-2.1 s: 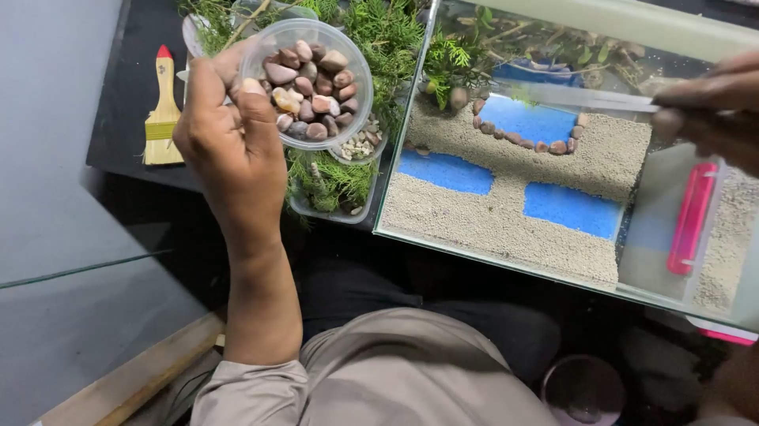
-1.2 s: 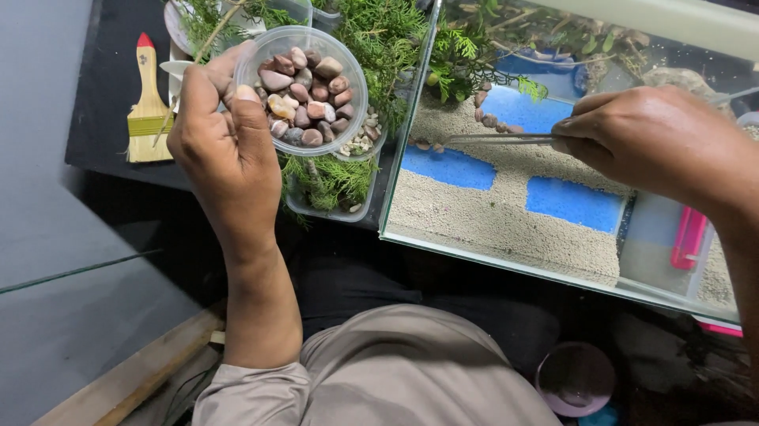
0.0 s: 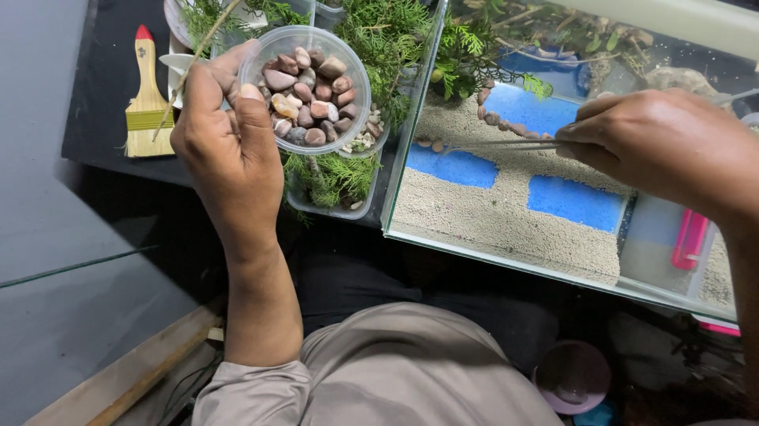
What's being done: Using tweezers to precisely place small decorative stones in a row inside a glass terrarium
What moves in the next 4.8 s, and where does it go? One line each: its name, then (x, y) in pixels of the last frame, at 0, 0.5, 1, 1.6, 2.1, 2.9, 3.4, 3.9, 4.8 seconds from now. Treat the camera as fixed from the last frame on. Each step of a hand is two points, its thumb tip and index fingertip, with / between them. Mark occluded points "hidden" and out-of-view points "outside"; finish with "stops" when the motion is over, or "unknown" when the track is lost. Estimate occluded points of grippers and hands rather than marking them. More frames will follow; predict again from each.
clear round plastic cup of pebbles: (304, 89) (300, 91) (303, 84) (350, 90) (359, 92) (358, 90) (331, 84) (314, 94) (303, 110)
long metal tweezers: (528, 143) (528, 142) (621, 102) (529, 101) (512, 110) (506, 107) (616, 89) (570, 150) (543, 146)
pink and white pebble: (320, 109) (318, 111) (321, 107) (360, 110) (372, 113) (364, 118) (467, 87) (470, 150) (452, 140)
rounded pinkish-brown pebble: (342, 84) (337, 86) (345, 79) (390, 86) (396, 88) (393, 86) (373, 80) (354, 88) (342, 102)
beige tapered pebble: (332, 67) (329, 68) (335, 59) (381, 65) (388, 67) (386, 65) (362, 59) (345, 70) (333, 86)
left hand: (239, 85)/(254, 67) (235, 87)/(247, 57) (233, 81)/(247, 46) (285, 82)/(289, 34) (293, 84)/(303, 59) (289, 89)/(295, 32) (261, 77)/(270, 50) (248, 87)/(257, 57) (245, 109)/(253, 119)
right hand: (565, 152)/(561, 142) (566, 153)/(563, 142) (714, 116)/(695, 110) (611, 143)/(595, 90) (603, 141)/(585, 97) (596, 133)/(586, 97) (714, 112)/(707, 94) (635, 164)/(616, 141) (585, 159)/(571, 143)

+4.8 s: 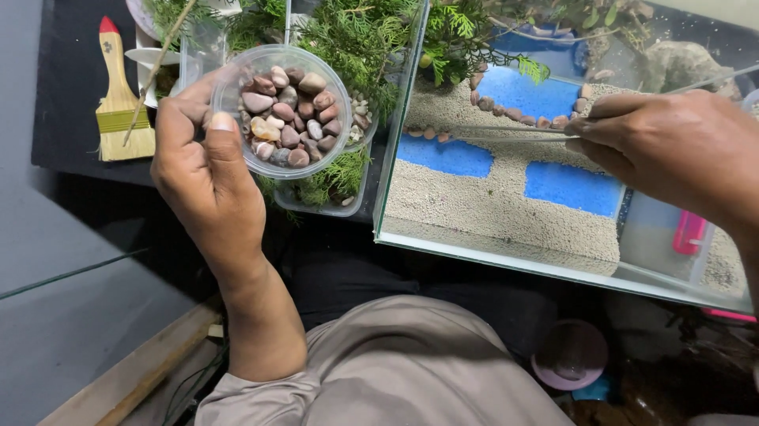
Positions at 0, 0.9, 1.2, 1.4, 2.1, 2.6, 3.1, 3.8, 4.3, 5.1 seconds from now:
long metal tweezers: (540, 134) (539, 134) (532, 130) (521, 138) (525, 137) (528, 139) (533, 142) (533, 137) (534, 143) (535, 137)
pink and white pebble: (444, 137) (426, 145) (426, 145) (426, 145) (429, 144) (434, 144) (437, 141) stops
right hand: (583, 146)/(568, 129) (584, 147)/(576, 131) (573, 146)/(559, 129) (568, 148)/(552, 131) (561, 150)/(561, 140) (579, 155)/(561, 136) (579, 157)/(566, 139) (584, 151)/(566, 134) (585, 158)/(568, 133) (603, 150)/(568, 125)

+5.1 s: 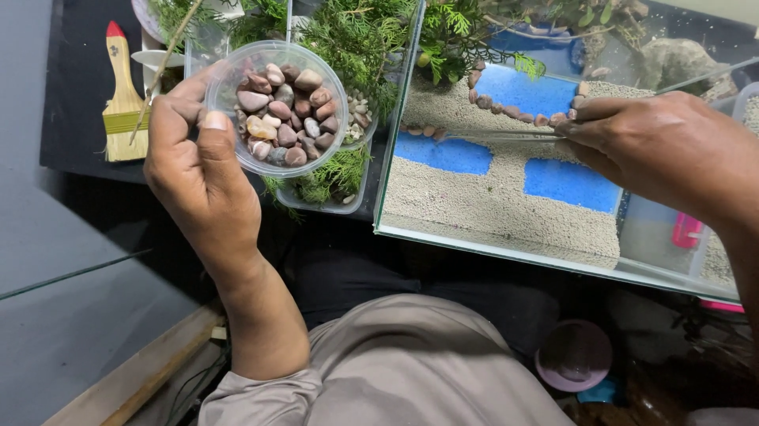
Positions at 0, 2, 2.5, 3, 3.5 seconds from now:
clear round plastic cup of pebbles: (276, 109) (425, 129) (432, 132) (420, 126) (389, 128)
long metal tweezers: (534, 135) (598, 137) (597, 131) (596, 136) (595, 146)
dark reddish-brown pebble: hidden (461, 145) (445, 120) (457, 131) (480, 152)
rounded pinkish-brown pebble: (320, 97) (461, 121) (471, 126) (464, 134) (441, 134)
beige tapered pebble: (307, 79) (457, 94) (466, 100) (461, 106) (436, 108)
left hand: (210, 115)/(219, 128) (359, 128)/(351, 136) (364, 131)/(352, 137) (347, 121)/(341, 132) (308, 118)/(311, 123)
right hand: (601, 148)/(567, 123) (713, 174)/(706, 136) (709, 159)/(694, 149) unknown

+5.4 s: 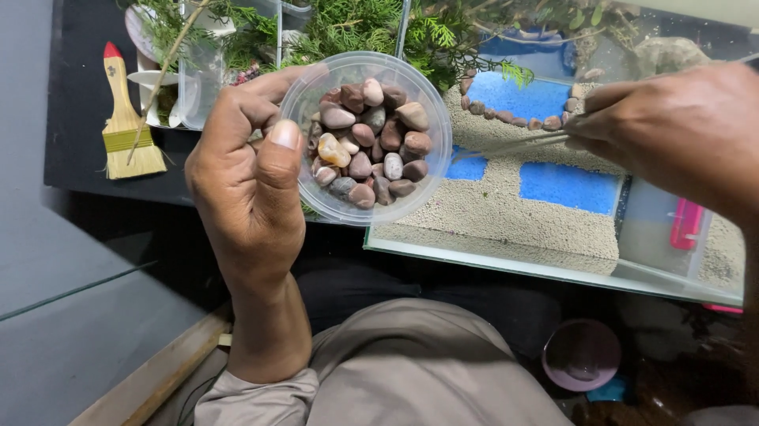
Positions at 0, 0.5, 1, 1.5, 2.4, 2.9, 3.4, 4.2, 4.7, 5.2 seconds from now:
clear round plastic cup of pebbles: (365, 137) (362, 136) (365, 139) (362, 137) (367, 141) (403, 140) (430, 142) stops
long metal tweezers: (540, 141) (531, 136) (531, 130) (539, 126) (538, 126) (581, 133) (611, 138) (606, 136) (603, 135) (669, 73)
rounded pinkish-brown pebble: (417, 143) (414, 141) (418, 143) (415, 143) (419, 147) (452, 149) (463, 146) (460, 147) (454, 106) (532, 51)
beige tapered pebble: (412, 116) (408, 114) (413, 116) (410, 116) (414, 120) (451, 122) (461, 120) (457, 118) (460, 115) (469, 116)
left hand: (285, 125)/(293, 136) (277, 125)/(291, 135) (284, 129)/(292, 135) (280, 127)/(297, 131) (281, 132)/(295, 141) (322, 125)/(335, 122) (360, 140)/(363, 125) (357, 132)/(359, 134) (362, 134)/(362, 131) (362, 136)/(357, 137)
right hand: (631, 100)/(599, 82) (572, 140)/(565, 126) (639, 97)/(614, 60) (653, 85)/(600, 64) (576, 127)/(610, 139) unknown

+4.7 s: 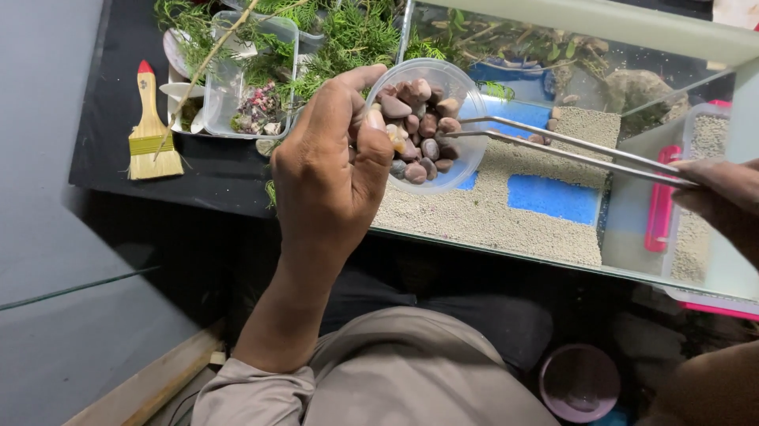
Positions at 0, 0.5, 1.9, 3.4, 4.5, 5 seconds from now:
long metal tweezers: (581, 151) (637, 100) (533, 147) (535, 155) (532, 155) (666, 55)
rounded pinkish-brown pebble: (448, 125) (518, 81) hidden hidden hidden hidden
left hand: (369, 119)/(368, 121) (369, 114)/(364, 126) (360, 102)/(354, 124) (363, 98)/(355, 121) (364, 99)/(353, 126) (371, 101)/(363, 123)
right hand: (680, 198)/(672, 166) (698, 145)/(697, 122) (573, 166)/(575, 147) (585, 165)/(575, 149) (573, 160)/(587, 169) (696, 195)/(695, 171)

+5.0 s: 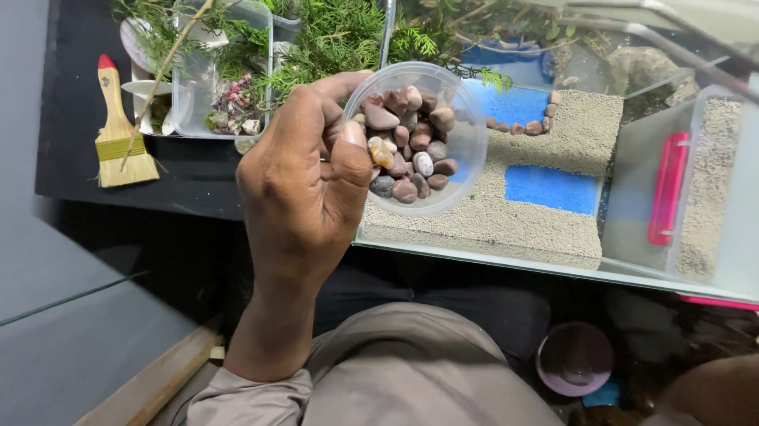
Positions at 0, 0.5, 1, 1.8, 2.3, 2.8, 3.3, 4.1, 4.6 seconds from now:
clear round plastic cup of pebbles: (414, 138) (419, 134) (420, 131) (419, 126) (424, 122) (438, 115) (436, 111) (505, 53) (430, 17)
long metal tweezers: (670, 33) (570, 155) (556, 169) (554, 150) (575, 159) (575, 140) (574, 141) (670, 123) (539, 156)
beige tapered pebble: (441, 118) (441, 113) (439, 111) (435, 101) (451, 124) (467, 127) (451, 109) (550, 107) (462, 158)
left hand: (351, 127)/(344, 145) (356, 129)/(353, 137) (352, 128)/(355, 136) (355, 125)/(349, 136) (358, 117)/(359, 122) (380, 107)/(386, 93) (382, 101)/(386, 78) (484, 23)/(461, 4) outside/(321, 66)
right hand: (696, 182)/(697, 157) (674, 219)/(681, 172) (626, 316)/(693, 186) (649, 212)/(646, 169) (681, 228)/(678, 180) (670, 208)/(657, 161) (676, 215)/(664, 162) (695, 182)/(694, 146) (591, 163)/(602, 173)

